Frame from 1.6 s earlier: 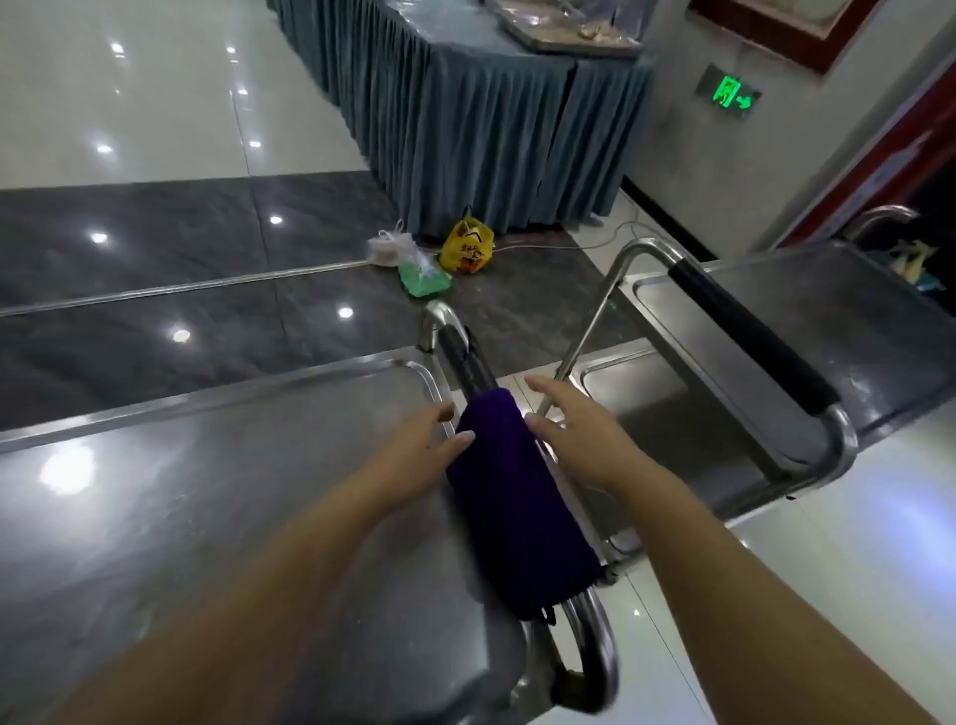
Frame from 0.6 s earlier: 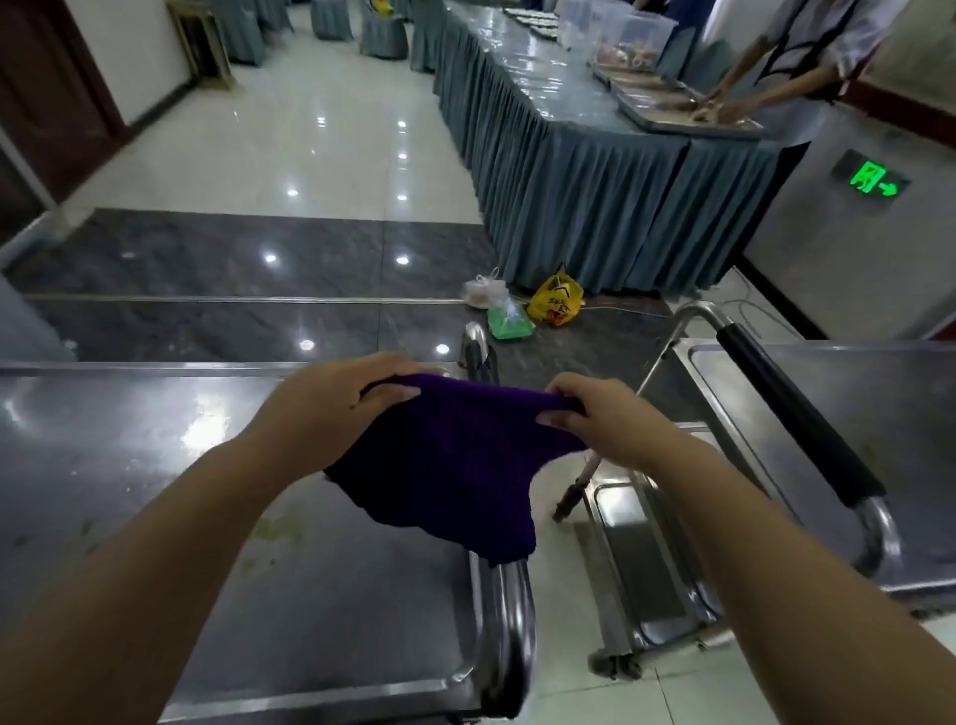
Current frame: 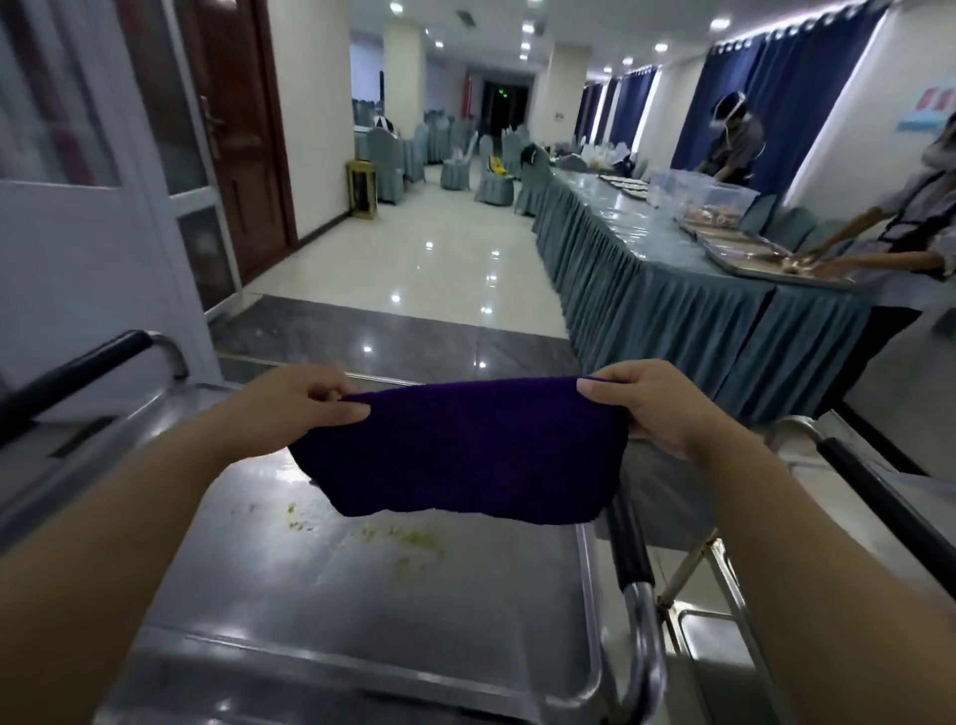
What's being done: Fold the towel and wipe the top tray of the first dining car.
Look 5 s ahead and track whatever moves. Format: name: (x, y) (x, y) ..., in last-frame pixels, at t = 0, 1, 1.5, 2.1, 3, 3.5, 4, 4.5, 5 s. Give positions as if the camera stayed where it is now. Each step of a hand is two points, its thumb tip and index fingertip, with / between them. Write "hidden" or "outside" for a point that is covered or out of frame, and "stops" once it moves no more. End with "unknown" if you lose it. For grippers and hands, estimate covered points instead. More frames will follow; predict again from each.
purple towel: (466, 448) (10, 508) (101, 390) (179, 408) (139, 412) (194, 385) (184, 383) (184, 401) (179, 415)
left hand: (368, 404)/(370, 413) (56, 424)/(60, 405) (79, 383)/(103, 354) (158, 414)/(161, 373) (110, 373)/(123, 360) (126, 359)/(126, 337) (117, 353)/(121, 331) (113, 355)/(121, 333) (67, 376)/(76, 351)
right hand: (575, 387)/(571, 395) (99, 441)/(75, 414) (192, 306)/(161, 304) (230, 398)/(224, 363) (144, 404)/(155, 394) (187, 398)/(213, 382) (156, 395)/(180, 370) (163, 412)/(186, 390) (155, 422)/(183, 398)

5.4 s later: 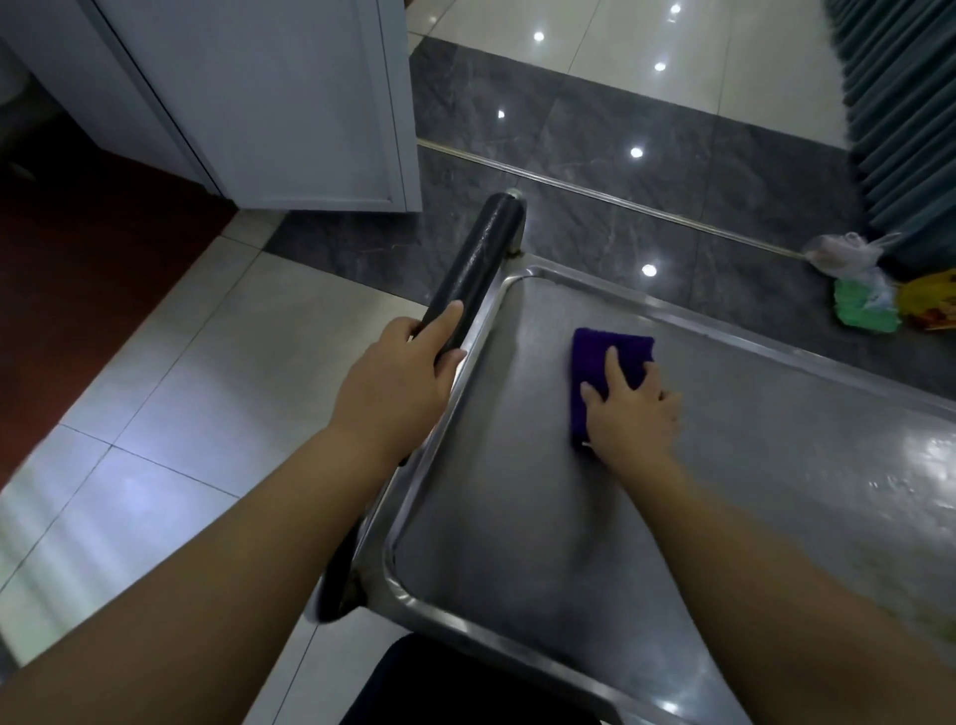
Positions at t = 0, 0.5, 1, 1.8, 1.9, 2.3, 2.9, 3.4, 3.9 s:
purple towel: (609, 381) (572, 421) (417, 548) (591, 545) (560, 566) (726, 573) (738, 461) (743, 418) (743, 359)
left hand: (459, 345)/(455, 291) (447, 359)/(440, 311) (413, 435)/(405, 384) (398, 470)/(393, 423) (386, 478)/(396, 449) (493, 526)/(506, 486) (517, 506)/(514, 490) (538, 483)/(516, 481) (585, 406)/(564, 380)
right hand: (588, 384)/(616, 349) (562, 424)/(578, 381) (420, 588)/(402, 530) (571, 548)/(602, 501) (527, 575)/(558, 523) (706, 575)/(744, 539) (691, 456)/(730, 427) (704, 421)/(735, 388) (716, 358)/(745, 328)

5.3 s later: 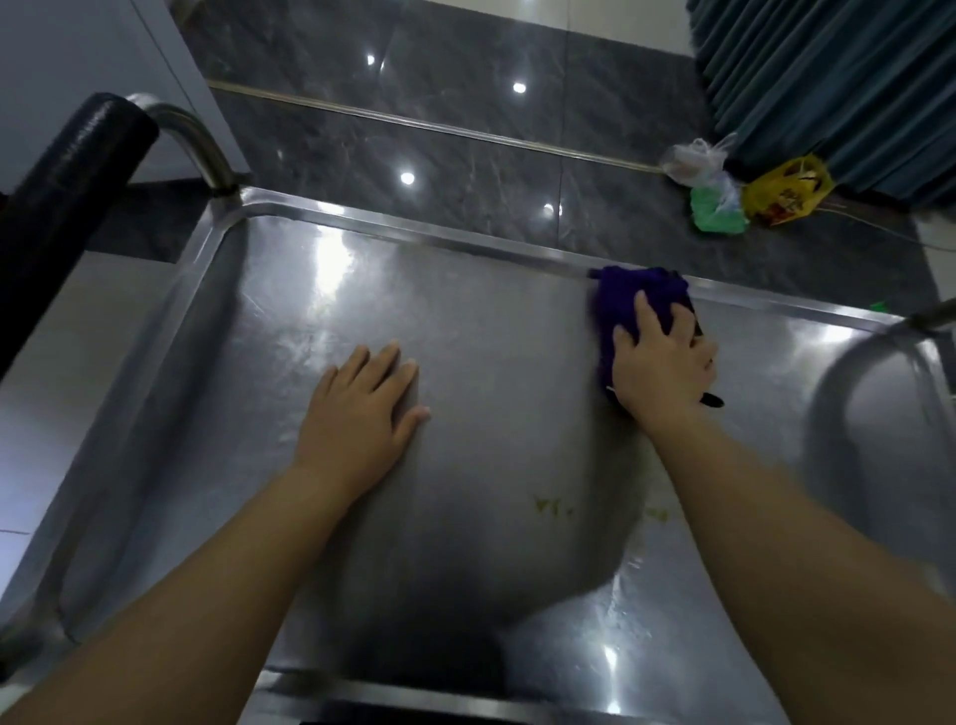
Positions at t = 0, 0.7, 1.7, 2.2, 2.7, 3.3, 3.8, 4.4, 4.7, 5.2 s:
purple towel: (645, 321) (511, 468) (484, 642) (484, 688) (562, 672) (746, 527) (742, 433) (704, 375) (710, 341) (716, 292)
left hand: (422, 406)/(410, 357) (417, 410)/(407, 369) (397, 542)/(401, 480) (375, 619)/(390, 571) (417, 601)/(407, 571) (533, 495)/(527, 460) (533, 478)/(521, 464) (544, 437)/(523, 431) (558, 353)/(543, 319) (560, 350)/(537, 346)
right hand: (622, 324)/(646, 292) (498, 494)/(499, 443) (471, 700)/(470, 621) outside/(466, 666) (547, 708)/(553, 635) (724, 535)/(745, 482) (716, 434)/(739, 392) (672, 387)/(690, 343) (692, 351)/(704, 311) (696, 298)/(718, 264)

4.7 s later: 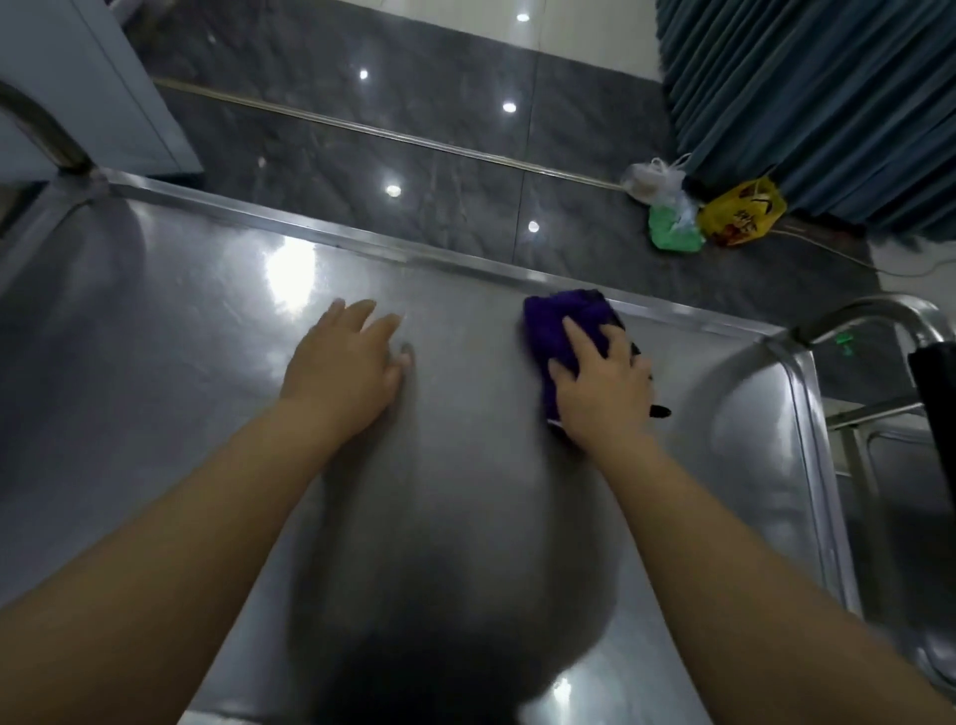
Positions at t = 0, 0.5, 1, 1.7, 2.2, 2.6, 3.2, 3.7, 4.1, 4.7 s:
purple towel: (577, 347) (590, 297) (673, 333) (615, 371) (608, 483) (702, 463) (640, 598) (690, 656) (679, 713) (710, 724)
left hand: (402, 352)/(396, 317) (408, 350)/(392, 346) (418, 347)/(396, 339) (512, 404)/(509, 360) (512, 406)/(508, 365) (507, 540)/(494, 488) (496, 562)/(490, 500) (470, 640)/(485, 576) (471, 635)/(487, 576) (541, 615)/(518, 566)
right hand: (556, 356)/(573, 316) (568, 303)/(594, 270) (650, 336)/(681, 310) (594, 397)/(600, 351) (598, 526)/(597, 468) (668, 477)/(694, 427) (606, 626)/(625, 560) (644, 658)/(692, 608) outside/(676, 666) outside/(696, 687)

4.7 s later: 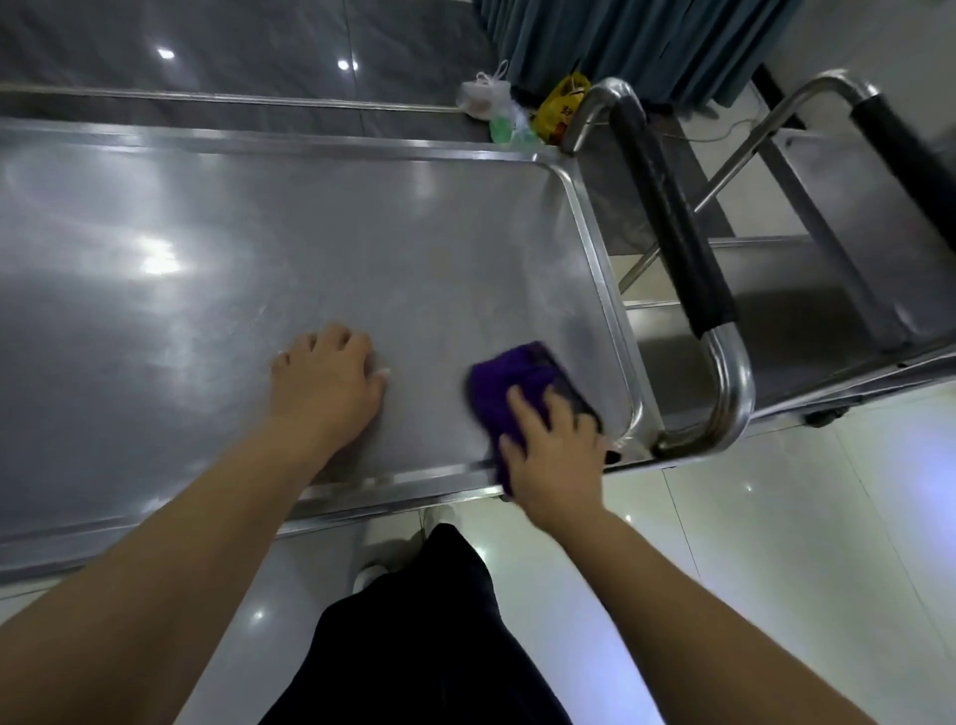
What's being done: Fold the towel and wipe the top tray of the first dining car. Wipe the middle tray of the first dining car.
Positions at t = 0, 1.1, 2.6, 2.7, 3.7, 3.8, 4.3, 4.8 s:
purple towel: (526, 404) (537, 253) (512, 238) (498, 271) (384, 564) (349, 655) outside outside
left hand: (383, 367)/(363, 348) (418, 253)/(405, 242) (389, 274)/(378, 250) (381, 300)/(369, 278) (267, 644)/(292, 599) (260, 657)/(294, 627) outside outside
right hand: (506, 433)/(515, 388) (522, 265)/(531, 232) (489, 251)/(510, 212) (481, 293)/(493, 250) (402, 582)/(369, 520) (369, 661)/(325, 597) outside outside/(45, 687)

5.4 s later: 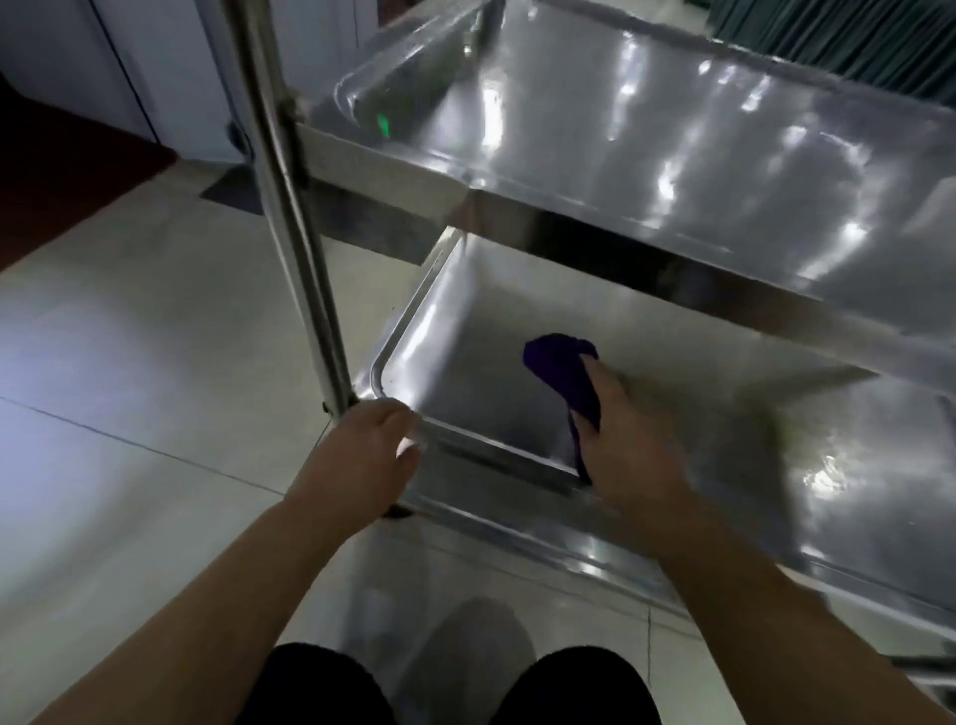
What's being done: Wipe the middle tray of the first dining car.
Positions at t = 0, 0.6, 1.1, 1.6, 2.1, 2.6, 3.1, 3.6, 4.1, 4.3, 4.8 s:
purple towel: (568, 381) (467, 408) (418, 378) (393, 371) (387, 351) (399, 395) (493, 396) (512, 392) (543, 431) (655, 431) (716, 419)
left hand: (411, 451)/(417, 423) (399, 430)/(396, 433) (397, 436)/(397, 430) (355, 362)/(296, 304) (352, 363)/(293, 302) (352, 367)/(300, 310) (419, 408)/(419, 387) (439, 395)/(441, 392) (436, 396)/(431, 398) (434, 404)/(432, 407) (514, 416)/(510, 406)
right hand: (576, 413)/(585, 351) (470, 431)/(459, 398) (429, 398)/(412, 365) (396, 391)/(383, 355) (379, 361)/(368, 328) (395, 413)/(393, 375) (492, 415)/(492, 376) (510, 408)/(513, 369) (539, 446)/(545, 408) (632, 443)/(647, 418) (695, 428)/(710, 406)

